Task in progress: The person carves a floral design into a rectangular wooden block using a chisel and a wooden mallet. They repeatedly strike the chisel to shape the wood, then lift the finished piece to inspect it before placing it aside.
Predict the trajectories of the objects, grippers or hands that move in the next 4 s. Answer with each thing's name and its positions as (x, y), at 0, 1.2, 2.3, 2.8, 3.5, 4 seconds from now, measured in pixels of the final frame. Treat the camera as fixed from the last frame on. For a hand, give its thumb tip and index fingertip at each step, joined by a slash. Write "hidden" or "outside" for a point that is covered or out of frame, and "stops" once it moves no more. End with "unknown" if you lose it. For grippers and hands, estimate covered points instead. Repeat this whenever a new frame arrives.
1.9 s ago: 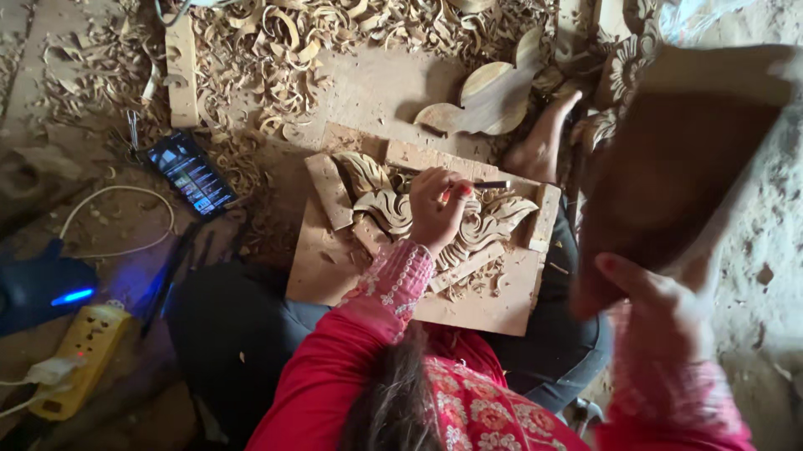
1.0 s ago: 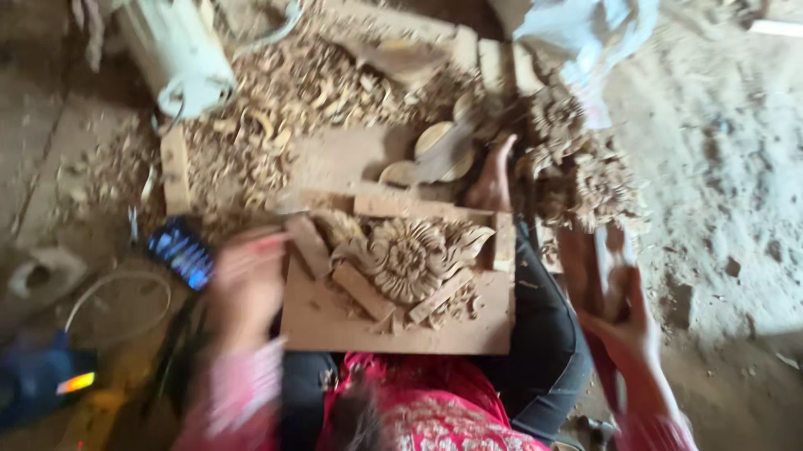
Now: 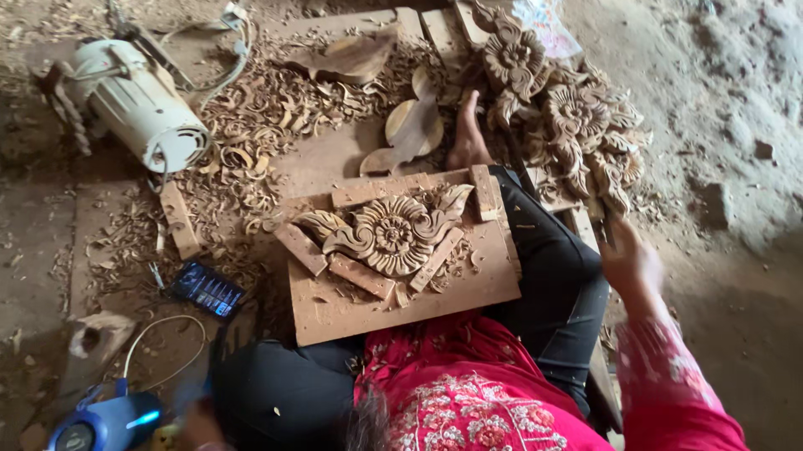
carved wooden floral ornament: (391, 232) (396, 188) (398, 263) (418, 288) stops
right hand: (594, 249)/(610, 226) (481, 203)/(480, 191) (481, 334)/(463, 321) (458, 249)/(457, 249) (424, 331)/(418, 303) (429, 311)/(426, 301)

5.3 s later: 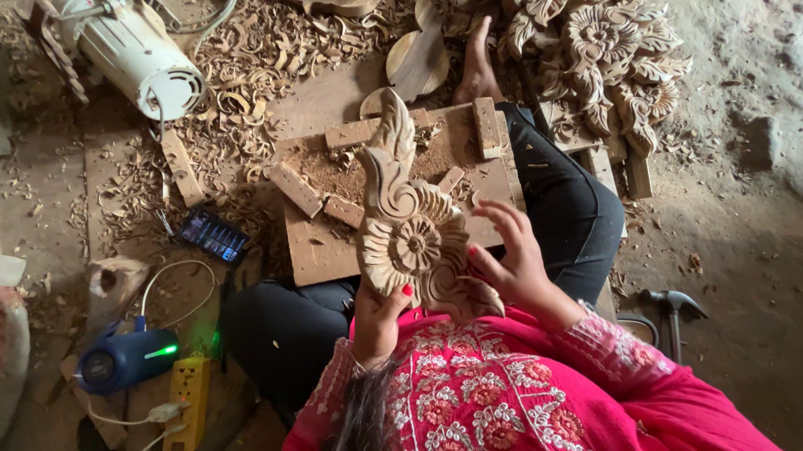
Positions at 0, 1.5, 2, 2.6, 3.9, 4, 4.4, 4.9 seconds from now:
carved wooden floral ornament: (413, 241) (400, 243) (388, 237) (389, 245) (415, 165) (419, 169) (540, 115) (599, 8)
left hand: (404, 288)/(397, 258) (392, 284)/(386, 258) (381, 294)/(376, 280) (388, 300)/(374, 267) (414, 285)/(411, 256) (411, 281)/(410, 258) (377, 279)/(378, 265) (374, 274)/(373, 261)
right hand: (470, 250)/(476, 216) (510, 174)/(518, 139) (451, 302)/(450, 247) (420, 278)/(429, 228) (458, 208)/(445, 217) (466, 215)/(452, 224) (562, 203)/(551, 190) (566, 69)/(602, 40)

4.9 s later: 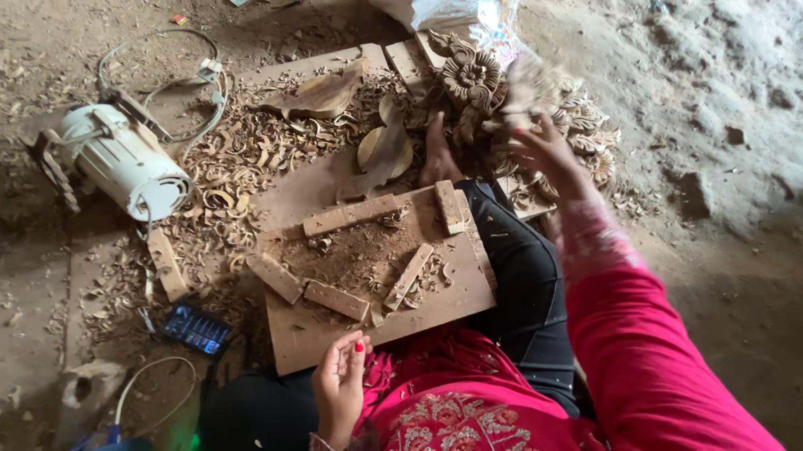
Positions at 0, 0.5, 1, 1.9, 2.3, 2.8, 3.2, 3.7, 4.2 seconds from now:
wooden work block with nailed cleats: (373, 273) (374, 269) (375, 284) (364, 229) (358, 224) (341, 165) (330, 145) (326, 128) (327, 134)
left hand: (360, 348)/(359, 335) (347, 362)/(318, 315) (344, 359)/(319, 316) (309, 261)/(292, 228) (317, 228)/(282, 205) (306, 174)/(277, 151) (281, 113)/(262, 111) (270, 89)/(255, 88) (268, 97)/(255, 105)
right hand: (511, 142)/(538, 116) (425, 338)/(403, 290) (422, 341)/(402, 293) (399, 238)/(383, 201) (387, 207)/(403, 161) (368, 160)/(382, 116) (340, 99)/(360, 66) (334, 78)/(354, 61) (334, 81)/(354, 71)

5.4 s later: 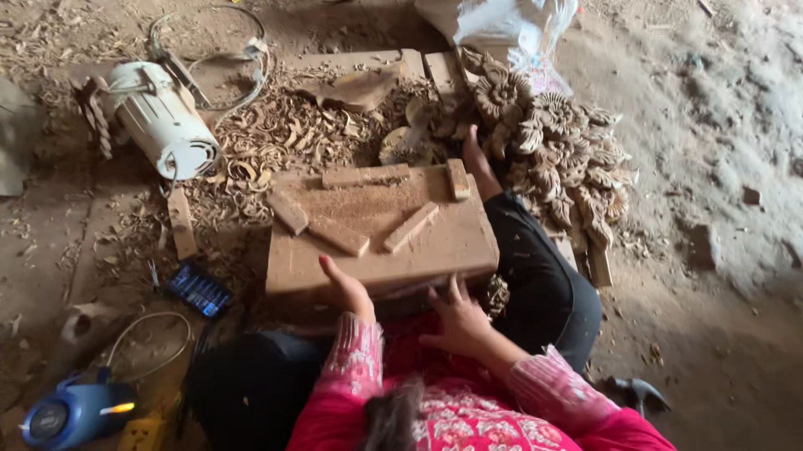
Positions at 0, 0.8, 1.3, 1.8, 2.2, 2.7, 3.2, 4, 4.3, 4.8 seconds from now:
wooden work block with nailed cleats: (380, 232) (386, 246) (392, 249) (389, 243) (389, 244) (389, 244) (390, 241) (384, 243) stops
left hand: (324, 259)/(305, 296) (333, 289)/(301, 307) (270, 280)/(260, 285) (274, 274)/(274, 276) (275, 275)/(277, 278) (274, 272)/(276, 277) (273, 273)/(279, 276) (274, 273)/(278, 278) (272, 272)/(281, 279) (278, 276)/(280, 279)
right hand: (427, 335)/(433, 289) (376, 220)/(401, 194) (336, 211)/(371, 192) (324, 207)/(352, 188) (309, 211)/(335, 187) (356, 196)/(396, 173) (296, 197)/(331, 177) (337, 183)/(326, 186) (322, 164)/(311, 163) (327, 169)/(318, 168)

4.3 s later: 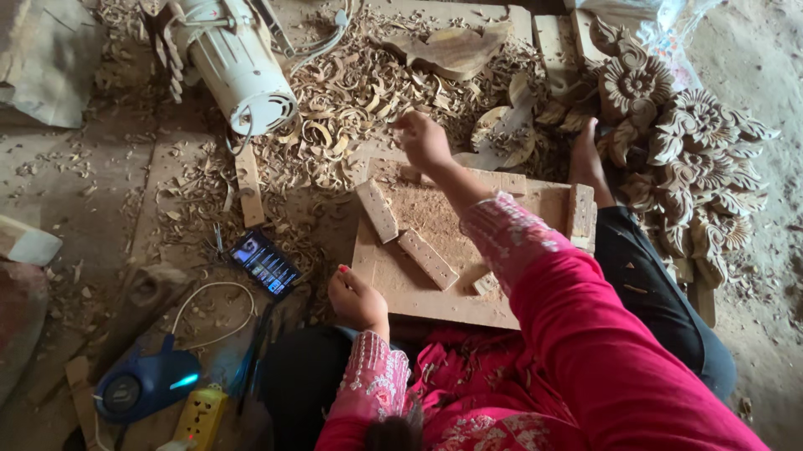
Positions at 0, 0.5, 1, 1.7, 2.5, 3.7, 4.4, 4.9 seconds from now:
wooden work block with nailed cleats: (467, 247) (469, 246) (469, 242) (476, 269) (461, 260) (463, 262) (470, 237) (470, 244)
uncarved scalloped wooden blank: (504, 135) (504, 135) (504, 135) (504, 135) (506, 153) (465, 70) (502, 138) (448, 220)
left hand: (343, 267)/(350, 271) (348, 269)/(348, 270) (349, 265)/(349, 265) (392, 299)/(382, 296) (377, 265)/(360, 276) (373, 257)/(362, 264) (396, 273)/(392, 273) (398, 278)/(378, 278)
right hand: (404, 140)/(392, 138) (409, 147)/(397, 144) (400, 157)/(390, 155) (531, 210)/(541, 204) (525, 133)/(520, 140) (482, 90)/(485, 76) (502, 209)/(510, 210) (453, 271)/(452, 194)

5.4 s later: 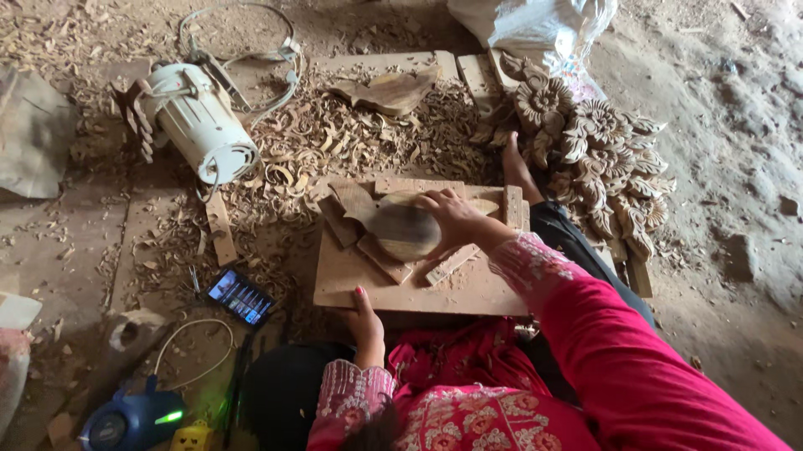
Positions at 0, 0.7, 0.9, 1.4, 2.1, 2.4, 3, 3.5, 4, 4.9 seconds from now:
wooden work block with nailed cleats: (422, 248) (424, 250) (422, 248) (426, 252) (422, 225) (410, 209) (413, 235) (415, 245) stops
uncarved scalloped wooden blank: (408, 225) (411, 224) (409, 222) (430, 234) stops
left hand: (359, 288)/(331, 299) (362, 289)/(342, 291) (361, 288)/(352, 289) (366, 296)/(360, 285) (425, 125)/(410, 118) (395, 184)/(381, 161) (384, 293)/(360, 267) (363, 299)/(348, 291) (365, 302)/(349, 289) (353, 302)/(314, 286)
right hand: (425, 265)/(410, 198) (408, 264)/(398, 196) (408, 264)/(401, 198) (481, 176)/(507, 142) (493, 168)/(506, 162) (509, 194)/(518, 193) (510, 240)/(519, 240) (522, 268)/(523, 248) (516, 269)/(514, 253) (537, 229)/(541, 228)

